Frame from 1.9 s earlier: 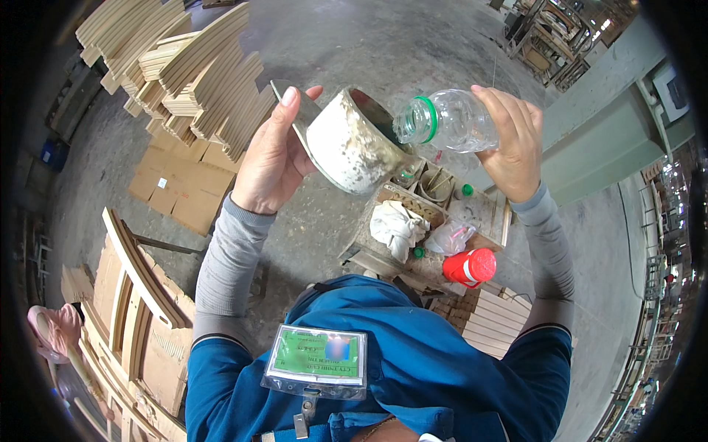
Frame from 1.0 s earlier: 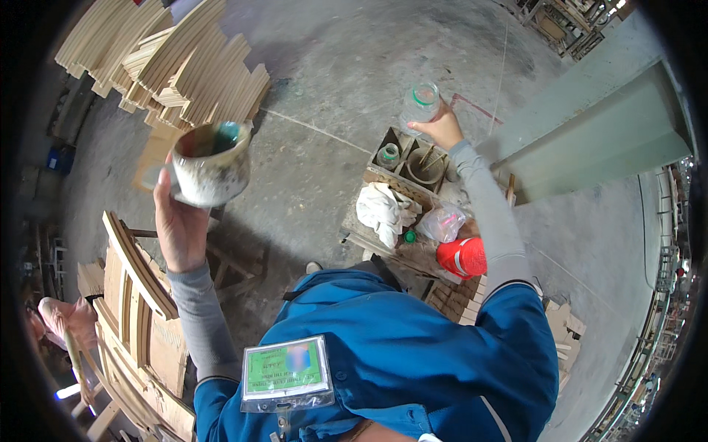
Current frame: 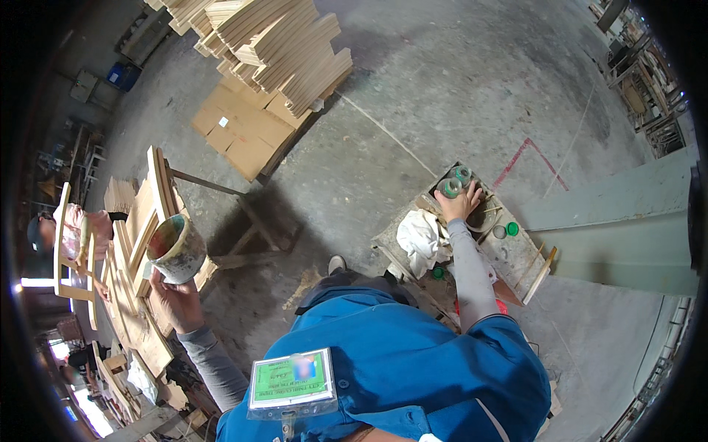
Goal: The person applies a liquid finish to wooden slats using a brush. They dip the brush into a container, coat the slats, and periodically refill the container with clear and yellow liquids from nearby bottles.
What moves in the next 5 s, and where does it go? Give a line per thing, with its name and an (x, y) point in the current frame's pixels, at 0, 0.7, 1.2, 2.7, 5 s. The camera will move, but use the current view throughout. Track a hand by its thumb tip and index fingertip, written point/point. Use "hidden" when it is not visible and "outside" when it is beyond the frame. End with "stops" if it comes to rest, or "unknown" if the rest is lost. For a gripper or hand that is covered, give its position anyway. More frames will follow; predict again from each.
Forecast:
stained white cup with flat grey base plate: (176, 250) (227, 209) (253, 197) (174, 268) (175, 260)
plastic bottle of yellow liquid: (449, 190) (543, 128) (226, 10) (61, 250) (58, 279)
left hand: (153, 271)/(157, 252) (195, 221)/(205, 204) (224, 210)/(229, 183) (168, 289)/(171, 273) (165, 276)/(172, 262)
right hand: (438, 190)/(464, 183) (505, 148)/(531, 107) outside (52, 193)/(37, 239) (39, 229)/(40, 258)

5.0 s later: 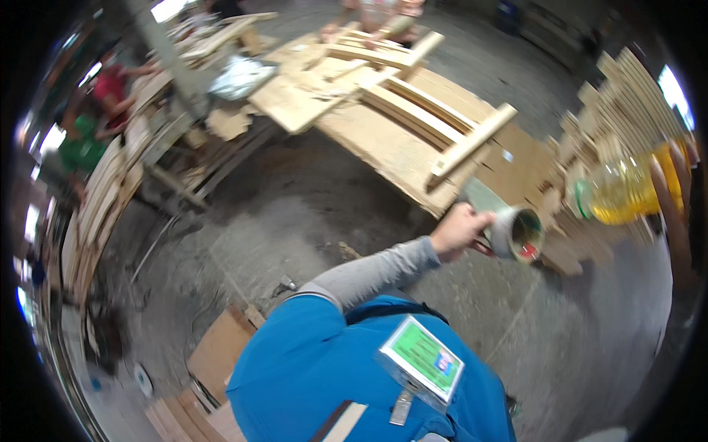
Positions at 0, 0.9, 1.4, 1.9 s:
stained white cup with flat grey base plate: (514, 233) (552, 278) (562, 294) (560, 313)
plastic bottle of yellow liquid: (633, 186) (658, 274) (653, 300) (637, 326)
left hand: (494, 214)/(502, 220) (542, 256)/(545, 265) (557, 269)/(557, 277) (559, 287)/(560, 293)
right hand: (661, 179)/(655, 171) (671, 315)/(667, 304) (677, 300)/(674, 288) unknown

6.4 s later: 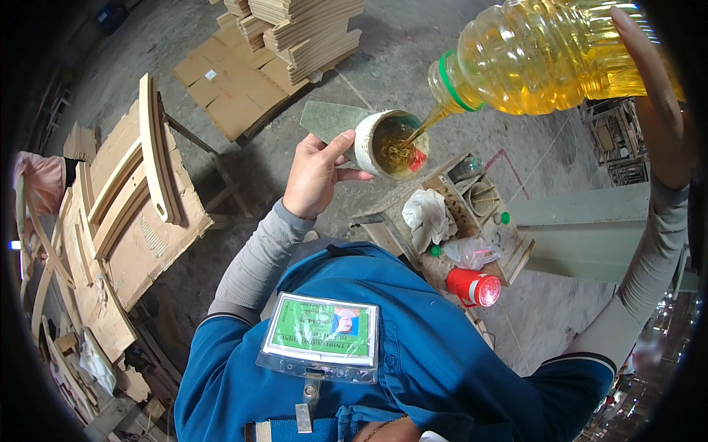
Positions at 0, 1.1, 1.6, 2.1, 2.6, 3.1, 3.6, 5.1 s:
stained white cup with flat grey base plate: (389, 145) (384, 138) (392, 142) (403, 115) (445, 120) (463, 156) (388, 122) (435, 418)
plastic bottle of yellow liquid: (553, 61) (540, 69) (538, 93) (497, 111) (511, 139) (556, 164) (474, 180) hidden
left hand: (350, 132)/(358, 133) (343, 129)/(356, 129) (351, 133)/(361, 135) (373, 122)/(329, 77) (417, 134)/(384, 86) (441, 145)/(429, 117) (361, 147)/(367, 134) (416, 418)/(422, 417)
right hand: (621, 75)/(618, 55) (615, 74)/(605, 45) (594, 95)/(581, 65) (548, 141)/(536, 91) (534, 186)/(535, 138) (536, 187)/(536, 164) (462, 176)/(473, 174) (278, 415)/(279, 419)

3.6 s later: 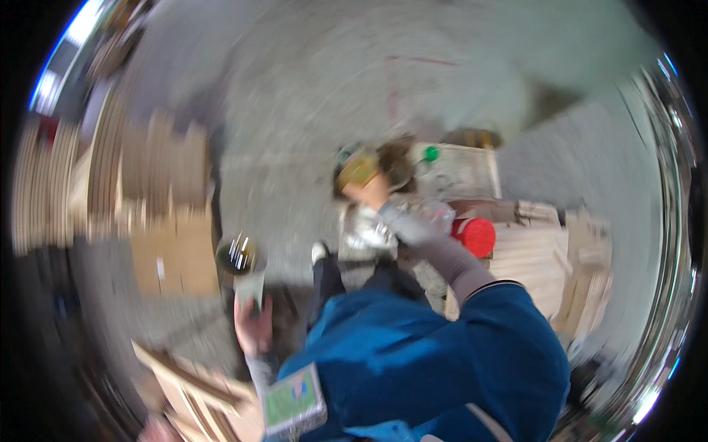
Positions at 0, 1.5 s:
stained white cup with flat grey base plate: (241, 259) (528, 364)
left hand: (249, 305)/(242, 285) (510, 377)/(517, 368)
right hand: (345, 186)/(352, 168) (431, 431)/(435, 431)

